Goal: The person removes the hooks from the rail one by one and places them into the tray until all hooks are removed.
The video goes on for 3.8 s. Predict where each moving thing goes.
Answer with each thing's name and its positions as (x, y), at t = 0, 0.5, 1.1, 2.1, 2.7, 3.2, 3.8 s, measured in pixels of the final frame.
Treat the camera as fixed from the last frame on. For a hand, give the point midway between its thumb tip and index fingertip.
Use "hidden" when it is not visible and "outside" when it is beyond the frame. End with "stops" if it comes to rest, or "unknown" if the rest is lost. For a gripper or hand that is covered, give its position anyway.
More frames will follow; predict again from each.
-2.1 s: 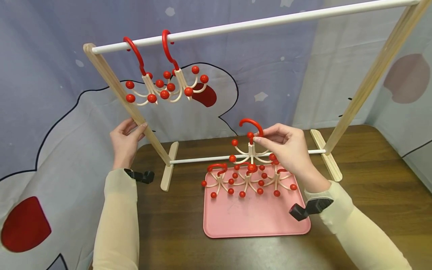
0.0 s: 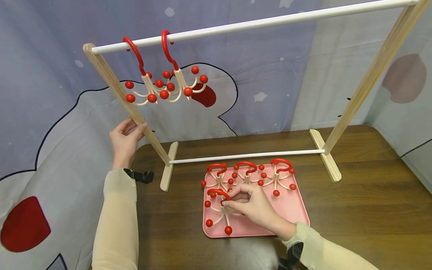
right hand: (224, 200) (221, 201) (222, 200) (239, 171) (242, 138) (238, 119) unknown

